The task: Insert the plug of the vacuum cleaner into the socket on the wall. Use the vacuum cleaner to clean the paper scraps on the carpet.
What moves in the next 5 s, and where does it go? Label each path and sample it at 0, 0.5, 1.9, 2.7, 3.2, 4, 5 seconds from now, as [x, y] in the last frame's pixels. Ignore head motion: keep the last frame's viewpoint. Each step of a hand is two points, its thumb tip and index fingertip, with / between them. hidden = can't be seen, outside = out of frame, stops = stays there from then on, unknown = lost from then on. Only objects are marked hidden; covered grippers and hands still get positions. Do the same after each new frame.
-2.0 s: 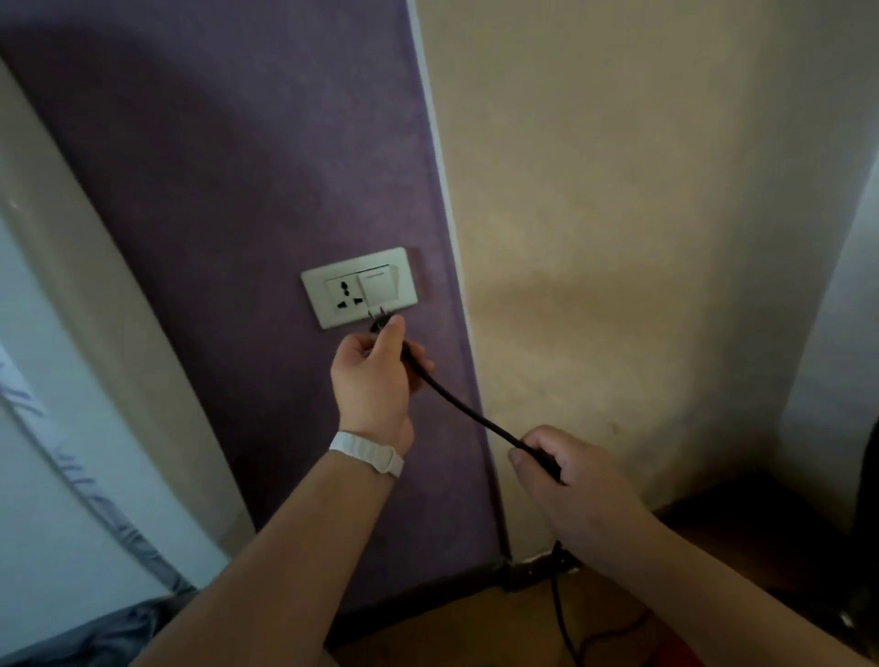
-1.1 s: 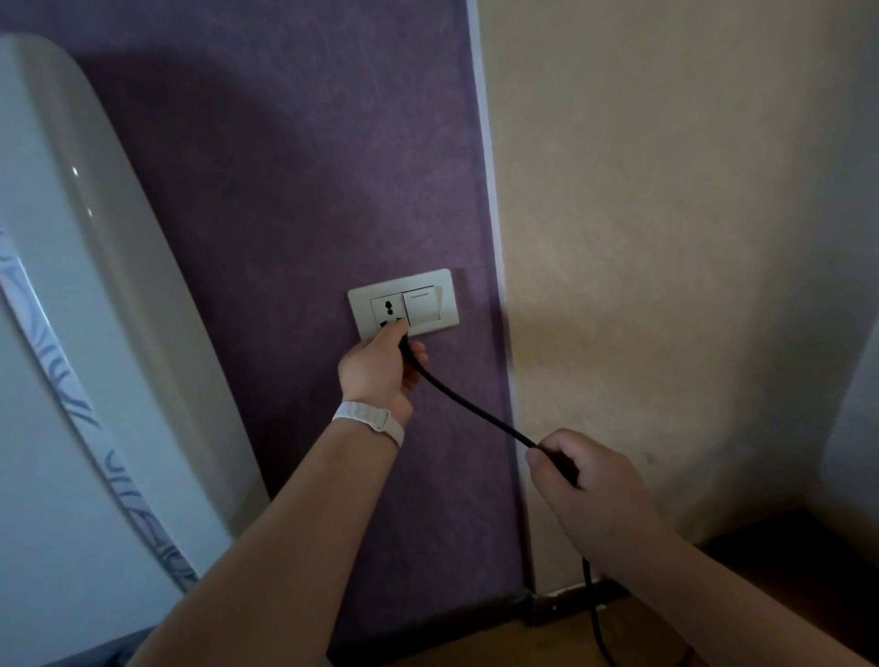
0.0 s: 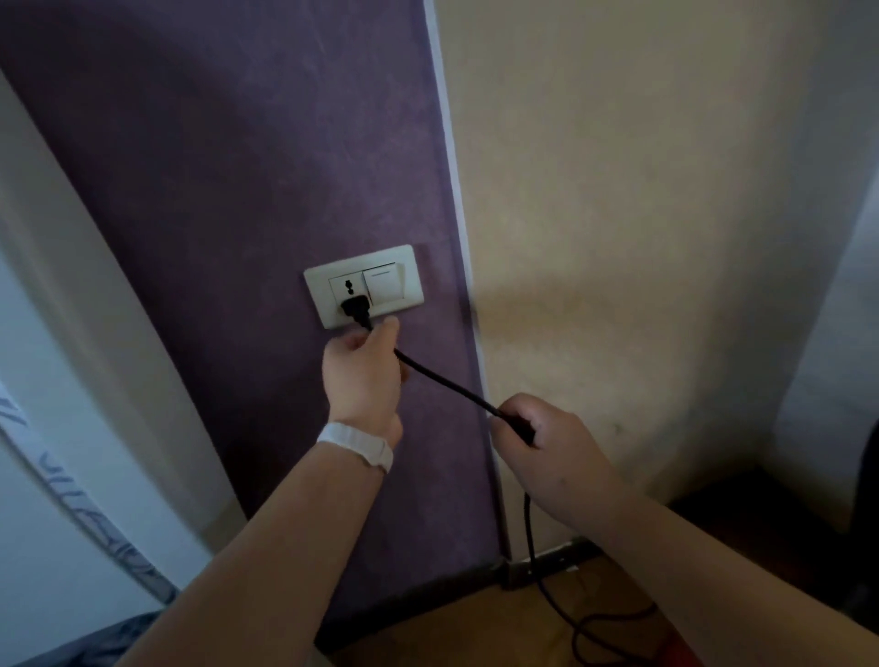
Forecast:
left hand: [390, 323]/[389, 344] [560, 519]/[564, 489] outside outside outside unknown
right hand: [490, 416]/[495, 440] [582, 517]/[574, 474] outside unknown

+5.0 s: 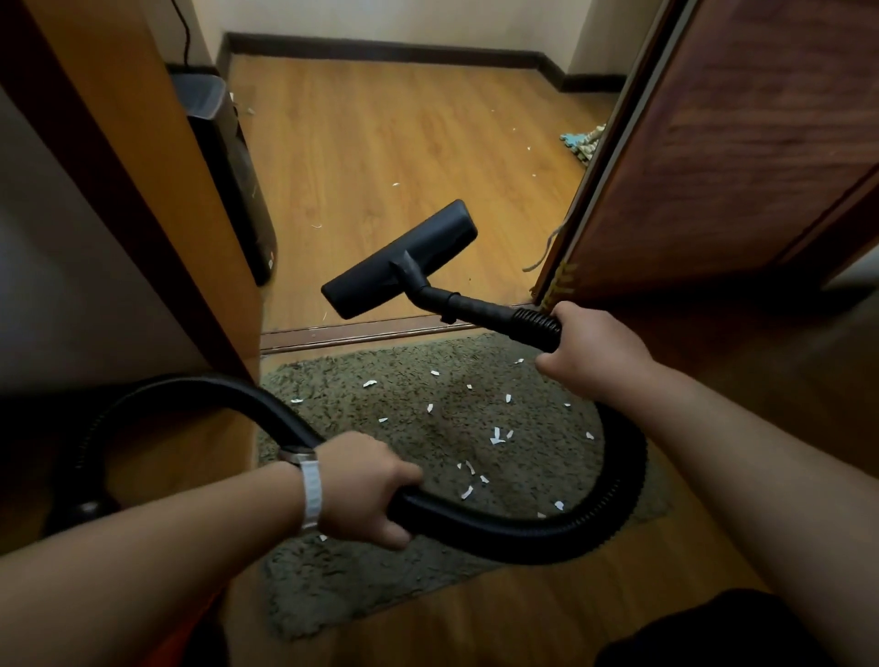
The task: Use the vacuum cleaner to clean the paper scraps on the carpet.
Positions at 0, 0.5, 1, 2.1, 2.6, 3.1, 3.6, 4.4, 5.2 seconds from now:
black vacuum hose with floor nozzle: [437, 300] [422, 356] [425, 325] [362, 301] [159, 400] [175, 406] [173, 416] [353, 280] [438, 305]
left hand: [411, 532]/[402, 498] [458, 587]/[456, 541] [381, 334]/[344, 303] [276, 388]/[262, 354] outside outside/[20, 634] outside/[54, 596] [303, 497]/[310, 460] [368, 451]/[366, 436]
right hand: [540, 354]/[550, 331] [534, 368]/[535, 345] [559, 354]/[561, 324] [471, 393]/[471, 356] [327, 445]/[322, 413] [324, 458]/[321, 418] [330, 468]/[323, 436] [449, 359]/[459, 337] [501, 371]/[510, 355]

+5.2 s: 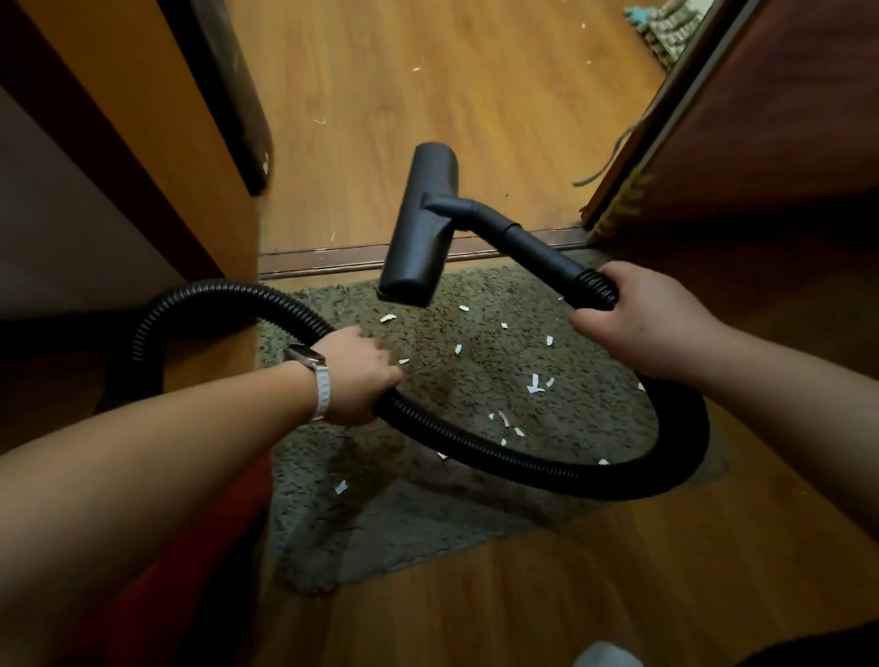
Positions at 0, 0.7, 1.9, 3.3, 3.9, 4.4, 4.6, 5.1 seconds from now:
black vacuum hose with floor nozzle: [486, 221] [401, 301] [369, 335] [447, 331] [401, 360] [413, 369] [432, 342] [385, 317]
left hand: [390, 402]/[388, 384] [236, 489]/[235, 457] [261, 466]/[249, 450] [322, 445]/[317, 426] [329, 489]/[309, 453] [316, 522]/[307, 479] [314, 513]/[299, 471] [294, 510]/[276, 471]
right hand: [570, 313]/[581, 293] [479, 348]/[488, 335] [462, 360]/[467, 346] [532, 352]/[538, 337] [497, 366]/[497, 351] [510, 373]/[510, 355] [522, 355]/[524, 341] [459, 334]/[469, 321]

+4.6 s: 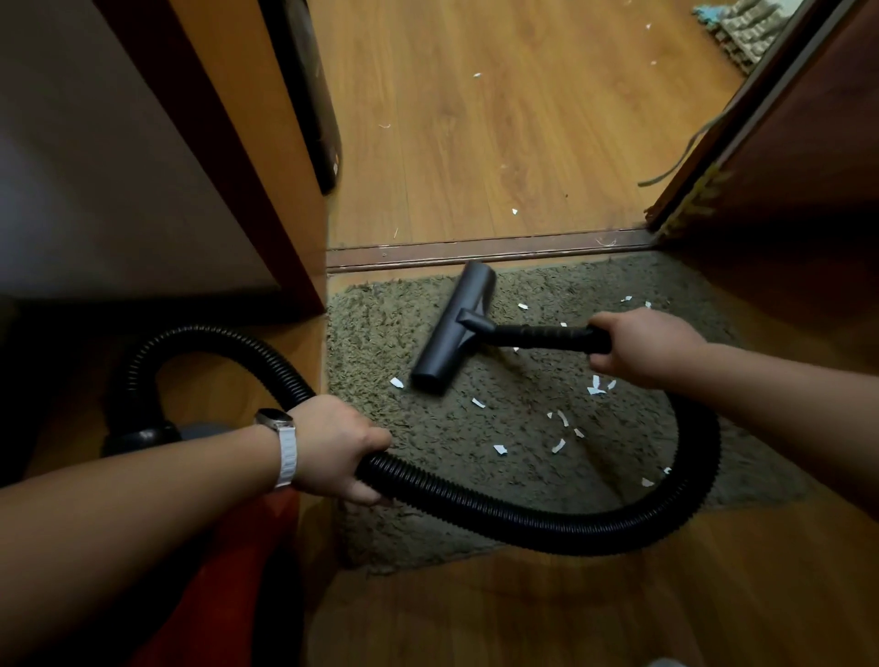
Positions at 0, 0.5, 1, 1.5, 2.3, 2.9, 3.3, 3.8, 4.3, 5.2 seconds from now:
black vacuum hose with floor nozzle: [500, 334] [454, 308] [510, 320] [427, 377] [487, 388] [420, 370] [449, 419] [413, 464] [495, 370] [444, 443]
left hand: [384, 492]/[368, 452] [365, 487]/[347, 449] [374, 469]/[359, 427] [362, 505]/[356, 463] [384, 507]/[368, 463] [354, 535]/[349, 487] [366, 524]/[361, 477] [354, 551]/[343, 503] [367, 535]/[358, 491] [330, 561]/[320, 516]
right hand: [590, 352]/[591, 337] [525, 328]/[535, 316] [593, 343]/[600, 333] [522, 378]/[521, 358] [589, 384]/[579, 362] [507, 369]/[512, 354] [549, 398]/[537, 374] [515, 435]/[487, 403] [597, 372]/[593, 349] [543, 422]/[521, 393]

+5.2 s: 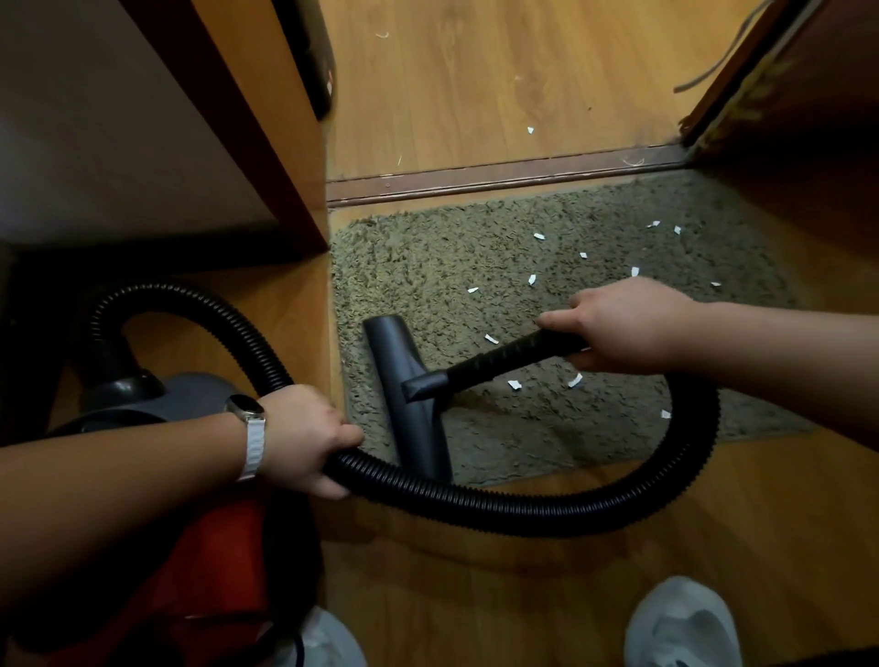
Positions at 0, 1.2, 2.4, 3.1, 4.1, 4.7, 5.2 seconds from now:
black vacuum hose with floor nozzle: [456, 377] [471, 342] [443, 377] [446, 433] [508, 308] [562, 267] [527, 294]
left hand: [346, 492]/[334, 450] [354, 482]/[338, 444] [361, 473]/[347, 432] [369, 486]/[354, 444] [387, 459]/[361, 421] [444, 386]/[403, 362] [456, 398]/[417, 367]
right hand: [561, 353]/[537, 324] [571, 322]/[553, 298] [529, 397]/[549, 381] [537, 436]/[540, 412] [593, 336]/[608, 326] [647, 303]/[653, 291] [617, 315]/[623, 303]

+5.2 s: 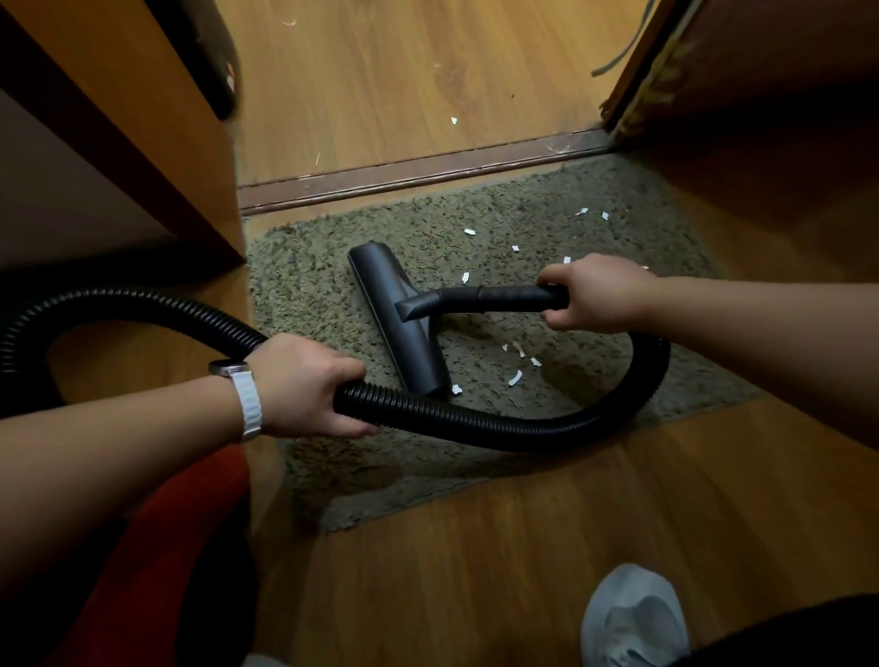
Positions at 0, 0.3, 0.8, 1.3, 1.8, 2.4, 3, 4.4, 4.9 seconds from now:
black vacuum hose with floor nozzle: [450, 298] [497, 258] [462, 270] [463, 283] [495, 250] [514, 237] [507, 215] [488, 304] [516, 303]
left hand: [381, 419]/[338, 389] [384, 417]/[338, 385] [378, 421]/[336, 392] [373, 437]/[331, 402] [378, 425]/[336, 393] [378, 418]/[338, 386] [376, 413]/[335, 381] [399, 435]/[362, 399] [400, 437]/[361, 401]
right hand: [545, 311]/[550, 298] [582, 289]/[582, 270] [548, 292]/[555, 285] [548, 298]/[553, 289] [577, 274]/[585, 270] [590, 271]/[597, 267] [574, 254]/[588, 254] [581, 316]/[586, 310] [607, 317]/[612, 312]

